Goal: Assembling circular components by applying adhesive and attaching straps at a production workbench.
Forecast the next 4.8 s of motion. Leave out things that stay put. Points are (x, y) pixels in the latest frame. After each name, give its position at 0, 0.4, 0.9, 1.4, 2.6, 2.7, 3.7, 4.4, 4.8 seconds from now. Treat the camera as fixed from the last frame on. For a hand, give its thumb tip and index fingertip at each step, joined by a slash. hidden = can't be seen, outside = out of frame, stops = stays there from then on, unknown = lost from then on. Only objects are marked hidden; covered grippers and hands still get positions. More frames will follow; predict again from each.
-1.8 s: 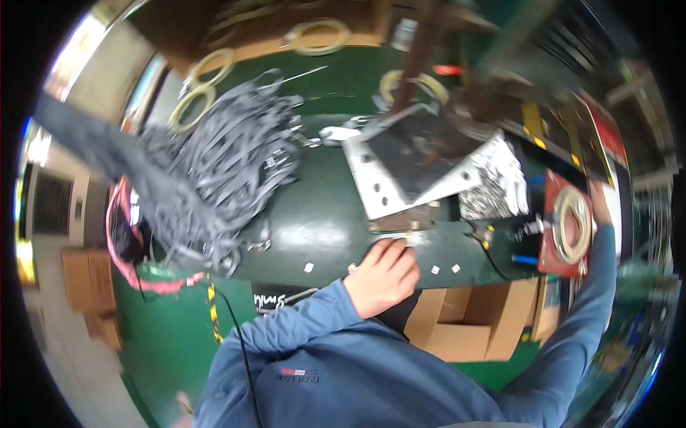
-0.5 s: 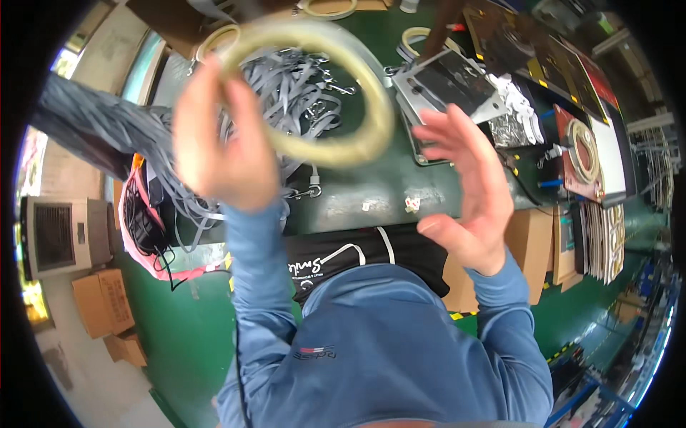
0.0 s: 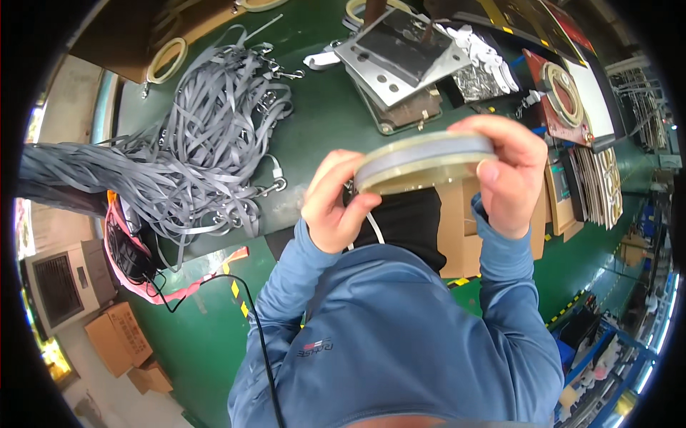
cream toothed ring with gray strap: (424, 163) (471, 118) (466, 145) (472, 146) (494, 154) (486, 153) (490, 158) (504, 145) (488, 155)
left hand: (385, 199)/(366, 160) (366, 157)/(358, 122) (422, 160)/(429, 176) (391, 133)/(412, 147) (440, 163)/(413, 174) (442, 166)/(412, 176) (452, 175)/(413, 186) (400, 184)/(390, 165) (416, 180)/(417, 144)
right hand: (486, 171)/(453, 122) (523, 98)/(508, 85) (518, 118)/(487, 84) (540, 97)/(498, 112) (568, 93)/(527, 118) (560, 87)/(531, 118) (579, 130)/(523, 126) (587, 98)/(563, 84) (578, 101)/(547, 122)

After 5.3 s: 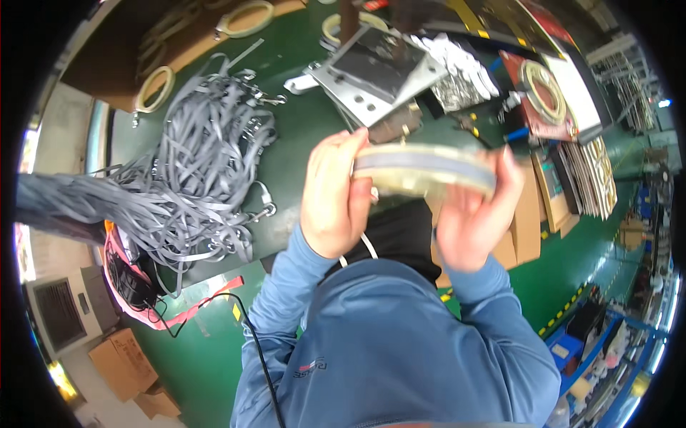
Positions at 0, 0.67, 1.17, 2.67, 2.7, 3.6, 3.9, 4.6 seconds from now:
cream toothed ring with gray strap: (423, 171) (346, 176) (340, 170) (353, 217) (353, 217) (351, 218) (356, 205) (328, 182)
translucent glue bottle: hidden outside hidden (353, 157) (353, 156) (336, 162) (481, 139) (404, 161)
left hand: (374, 177)/(363, 128) (302, 170)/(300, 142) (297, 159)/(292, 136) (402, 220)/(417, 239) (402, 220)/(416, 239) (397, 219)/(411, 240) (319, 181)/(329, 179) (291, 166)/(284, 163)
right hand: (510, 155)/(490, 171) outside outside (328, 130)/(340, 147) (326, 130)/(338, 147) (331, 140)/(338, 134) (517, 129)/(475, 99) (385, 151)/(390, 150)

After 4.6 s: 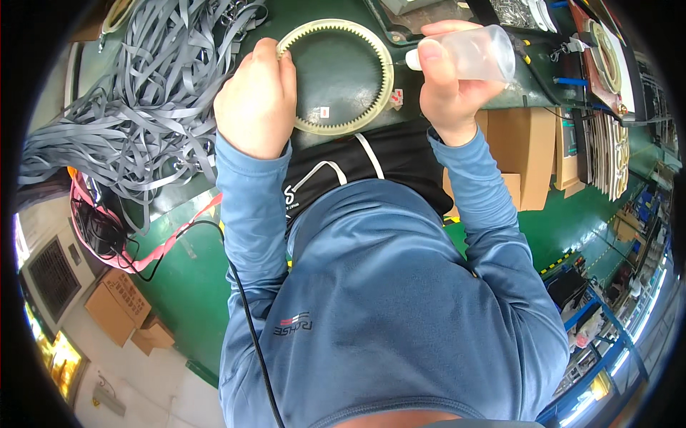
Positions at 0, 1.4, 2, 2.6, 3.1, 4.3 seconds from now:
cream toothed ring with gray strap: (334, 77) (341, 85) (348, 95) (315, 82) (425, 91) (568, 140)
left hand: (285, 54)/(275, 51) (295, 67)/(286, 60) (303, 90)/(293, 73) (261, 55)/(253, 42) (421, 46)/(400, 6) (508, 140)/(538, 116)

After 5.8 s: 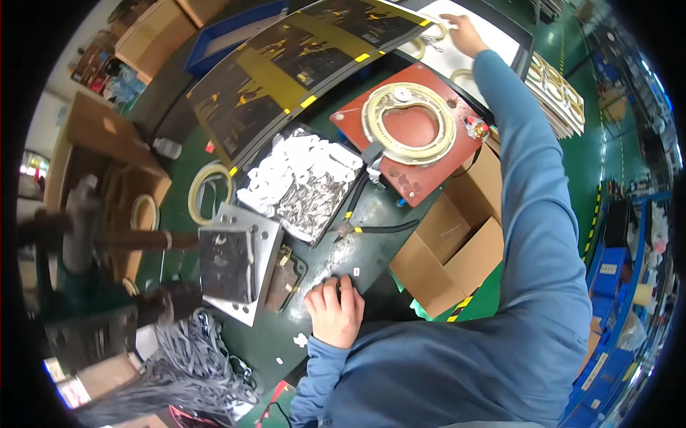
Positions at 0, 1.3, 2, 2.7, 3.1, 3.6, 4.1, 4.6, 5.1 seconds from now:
cream toothed ring with gray strap: (431, 31) hidden hidden hidden (231, 336) hidden hidden hidden hidden
cream toothed ring with gray strap: (131, 287) (137, 287) (273, 360) (301, 343) (289, 371) (304, 347) (312, 340) (276, 342) (291, 354)
translucent glue bottle: (167, 148) (167, 148) (167, 148) (167, 148) (167, 148) (167, 148) (169, 116) (303, 345) (232, 384)
left hand: (352, 291)/(345, 276) (129, 299)/(127, 300) (260, 369)/(228, 357) (283, 356)/(265, 341) (256, 374)/(239, 362) (263, 344)/(257, 345) (278, 338)/(262, 337) (251, 340)/(260, 334) (307, 361)/(316, 377)
right hand: (451, 28)/(441, 16) (294, 320)/(295, 319) (297, 388)/(274, 362) (306, 384)/(292, 360) (308, 410)/(302, 388) (185, 127)/(184, 108) (159, 119)/(171, 110) (355, 304)/(324, 250) (227, 376)/(215, 355)

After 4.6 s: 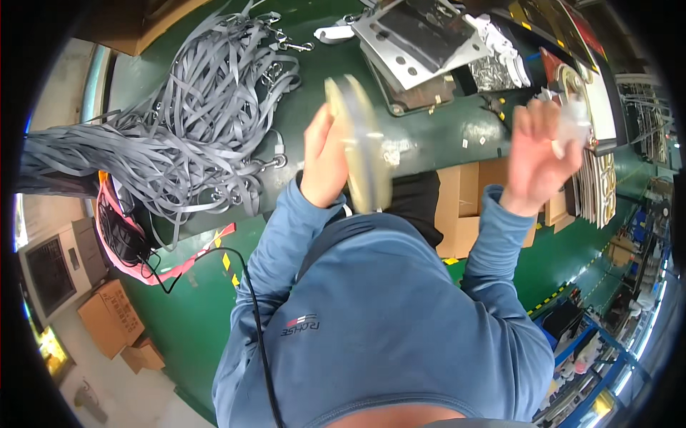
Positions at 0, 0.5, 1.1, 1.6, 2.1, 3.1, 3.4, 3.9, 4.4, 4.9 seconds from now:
cream toothed ring with gray strap: (358, 144) (364, 170) (372, 173) (359, 171) (344, 170) (336, 139) (338, 139) (337, 139) (350, 150) (351, 153)
translucent glue bottle: (571, 125) (473, 97) (442, 97) (439, 101) (524, 151) (429, 125) (429, 125) (438, 137) outside outside
left hand: (351, 115)/(363, 117) (418, 176)/(427, 200) (428, 183)/(429, 205) unknown
right hand: (579, 138)/(571, 97) (465, 78)/(437, 52) (383, 105)/(389, 102) (382, 110)/(387, 110) (539, 146)/(517, 86) (387, 127)/(398, 118) (395, 123)/(397, 124) (416, 126)/(428, 115) outside outside

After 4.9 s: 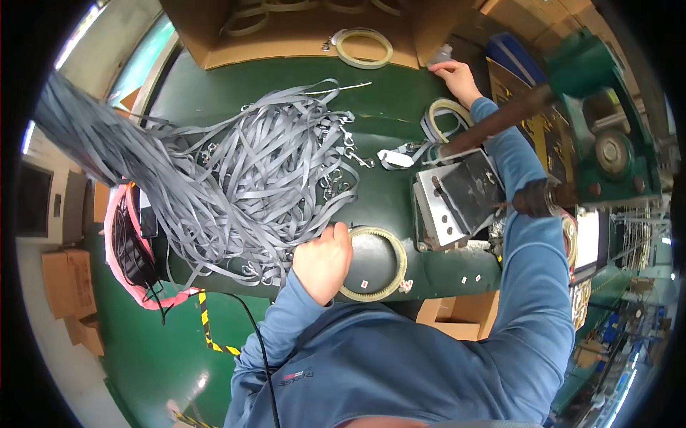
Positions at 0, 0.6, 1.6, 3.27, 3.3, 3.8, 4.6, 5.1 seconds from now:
cream toothed ring with gray strap: (370, 263) (371, 277) (462, 286) (578, 244) (578, 244) (585, 256) stops
cream toothed ring with gray strap: (363, 48) (363, 48) (363, 48) (363, 48) (363, 48) (363, 48) (353, 45) (381, 157)
left hand: (344, 242)/(337, 239) (388, 268)/(391, 252) (457, 311)/(477, 292) (445, 282)/(455, 273) (445, 282)/(455, 274) (445, 288)/(455, 283) (336, 36)/(326, 31) (343, 145)/(343, 121)
right hand: (436, 71)/(431, 68) (433, 300)/(444, 276) (445, 325)/(465, 309) (573, 261)/(574, 253) (573, 261)/(574, 254) (601, 258)/(602, 251) (420, 271)/(425, 269) (449, 319)/(476, 274)

